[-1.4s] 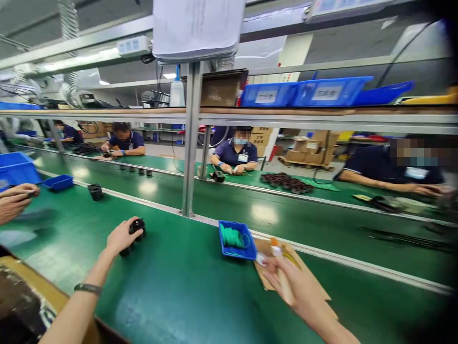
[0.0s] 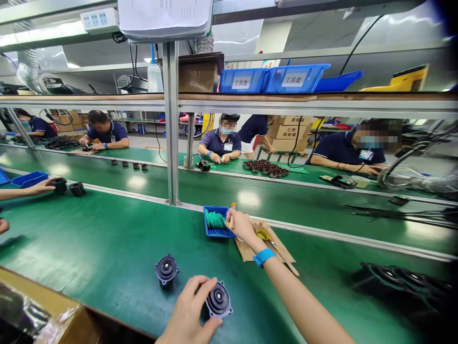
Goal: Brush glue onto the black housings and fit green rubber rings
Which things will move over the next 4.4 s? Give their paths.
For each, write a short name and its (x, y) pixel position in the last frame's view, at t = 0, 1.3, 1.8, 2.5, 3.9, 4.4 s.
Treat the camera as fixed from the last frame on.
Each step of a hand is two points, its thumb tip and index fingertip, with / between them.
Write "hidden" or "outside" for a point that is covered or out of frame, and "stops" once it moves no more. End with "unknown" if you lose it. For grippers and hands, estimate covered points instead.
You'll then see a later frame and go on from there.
wooden-handled glue brush: (233, 214) (238, 288) (252, 321) (272, 295) (249, 284) (234, 272)
left hand: (209, 319)/(216, 281) (216, 312)/(210, 284) (208, 312)/(218, 307) (214, 312)/(202, 279) (216, 318)/(207, 285) (220, 320)/(207, 286)
right hand: (224, 219)/(227, 219) (222, 310)/(231, 301) (232, 319)/(236, 335) (264, 287)/(244, 280) (235, 280)/(245, 307) (220, 270)/(227, 292)

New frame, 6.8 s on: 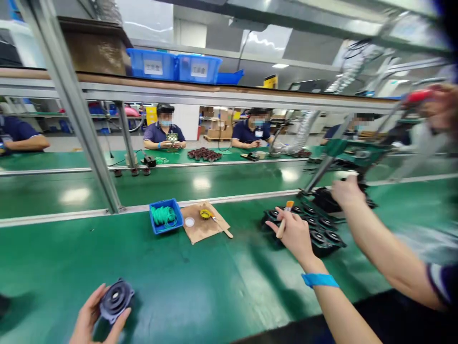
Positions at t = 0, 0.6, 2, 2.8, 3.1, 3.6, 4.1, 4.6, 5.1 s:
wooden-handled glue brush: (284, 220) (172, 211) (168, 290) (184, 273) (174, 278) (171, 269) (167, 267) (162, 306) (164, 299)
black housing: (116, 301) (137, 302) (131, 302) (137, 302) (139, 301) (140, 301) (143, 309) (142, 310) (140, 312)
green rubber ring: hidden hidden (141, 304) (145, 299) (147, 298) (148, 299) (153, 307) stops
left hand: (131, 307)/(111, 287) (143, 316)/(129, 292) (140, 316)/(136, 305) (149, 313)/(128, 287) (151, 314)/(133, 290) (153, 317)/(133, 292) (159, 320)/(141, 295) (155, 315)/(145, 295) (157, 313)/(146, 295)
right hand: (265, 217)/(273, 218) (171, 213)/(171, 215) (148, 311)/(154, 302) (176, 270)/(166, 278) (165, 274)/(166, 293) (161, 271)/(169, 297) (156, 269)/(162, 295) (150, 309)/(149, 325) (154, 299)/(151, 312)

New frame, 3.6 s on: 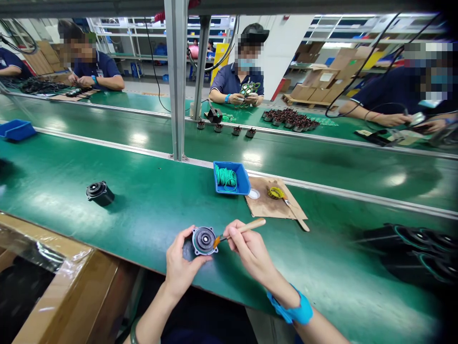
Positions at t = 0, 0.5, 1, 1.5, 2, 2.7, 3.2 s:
wooden-handled glue brush: (239, 230) (241, 228) (237, 262) (240, 257) (236, 284) (241, 233) (278, 237)
black housing: (204, 241) (210, 250) (211, 250) (211, 251) (211, 248) (213, 254) (210, 248)
green rubber ring: (205, 240) (212, 250) (215, 249) (216, 251) (214, 247) (215, 254) (211, 247)
left hand: (207, 254)/(193, 229) (215, 261)/(203, 236) (213, 256)/(208, 239) (217, 257)/(211, 240) (211, 254)/(204, 236) (214, 264)/(207, 240) (214, 263)/(202, 234)
right hand: (230, 227)/(231, 251) (230, 226)/(229, 248) (225, 258)/(220, 269) (228, 251)/(223, 260) (228, 277)/(224, 287) (234, 231)/(227, 252) (264, 232)/(252, 237)

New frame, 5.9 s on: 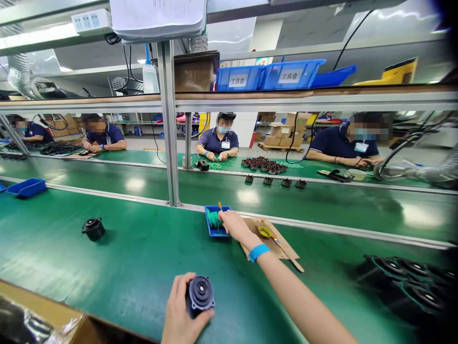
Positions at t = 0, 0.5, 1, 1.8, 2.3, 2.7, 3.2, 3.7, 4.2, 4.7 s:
wooden-handled glue brush: (225, 219) (226, 248) (222, 286) (230, 321) (278, 229) (274, 222) (272, 222) (295, 222) (237, 280) (234, 273)
black housing: (200, 294) (203, 291) (202, 290) (203, 288) (207, 289) (208, 288) (207, 287) stops
green rubber ring: hidden (214, 267) (203, 290) (204, 294) stops
left hand: (204, 305)/(195, 277) (203, 309)/(193, 278) (203, 309)/(198, 283) (195, 307)/(206, 304) (199, 303)/(188, 275) (201, 306)/(193, 278) (201, 307)/(192, 278) (202, 306)/(193, 277) (205, 308)/(193, 279) (205, 312)/(194, 280)
right hand: (219, 222)/(220, 221) (213, 255)/(219, 255) (207, 317)/(216, 296) (215, 310)/(213, 320) (273, 228)/(261, 227) (267, 218)/(270, 223) (269, 218)/(272, 228) (288, 217)/(285, 222) (232, 272)/(234, 283) (226, 267)/(229, 276)

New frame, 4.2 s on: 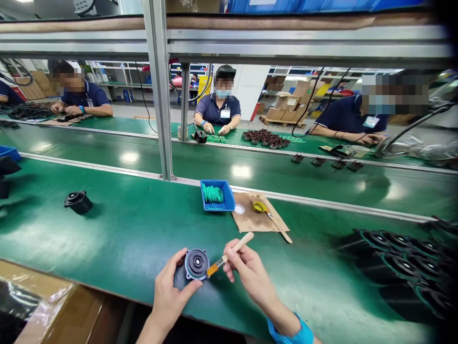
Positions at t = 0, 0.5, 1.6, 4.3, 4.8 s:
wooden-handled glue brush: (230, 254) (228, 247) (229, 274) hidden (234, 206)
black housing: (197, 265) (197, 264) (202, 275) hidden hidden
black housing: (78, 203) (78, 203) (78, 203) (78, 203) (122, 206)
green rubber ring: (197, 265) (198, 264) (207, 274) hidden hidden
left hand: (196, 276)/(185, 251) (196, 278)/(186, 251) (204, 279)/(199, 266) (114, 212)/(95, 206) (129, 207)/(120, 201)
right hand: (226, 248)/(226, 256) (220, 243)/(222, 249) (216, 271)/(215, 285) unknown

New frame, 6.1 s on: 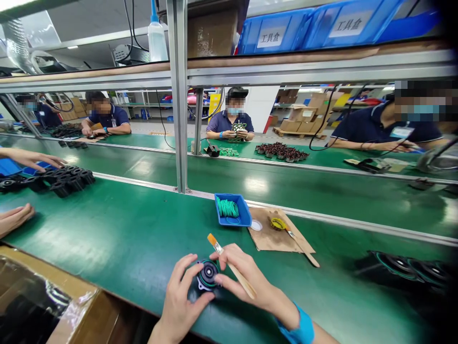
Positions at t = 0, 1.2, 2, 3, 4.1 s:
wooden-handled glue brush: (231, 266) (240, 298) (245, 275) (249, 273) (254, 290)
black housing: (208, 274) (207, 272) (207, 275) (215, 288) (224, 293)
green rubber ring: (209, 273) (208, 273) (208, 275) (217, 289) (228, 293)
left hand: (209, 291)/(202, 267) (204, 288)/(207, 283) (211, 290)/(200, 262) (222, 311)/(212, 272) (233, 309)/(220, 280)
right hand: (215, 275)/(223, 271) (223, 290)/(227, 302) (241, 267)/(234, 284) (240, 273)/(232, 283) (240, 288)/(236, 294)

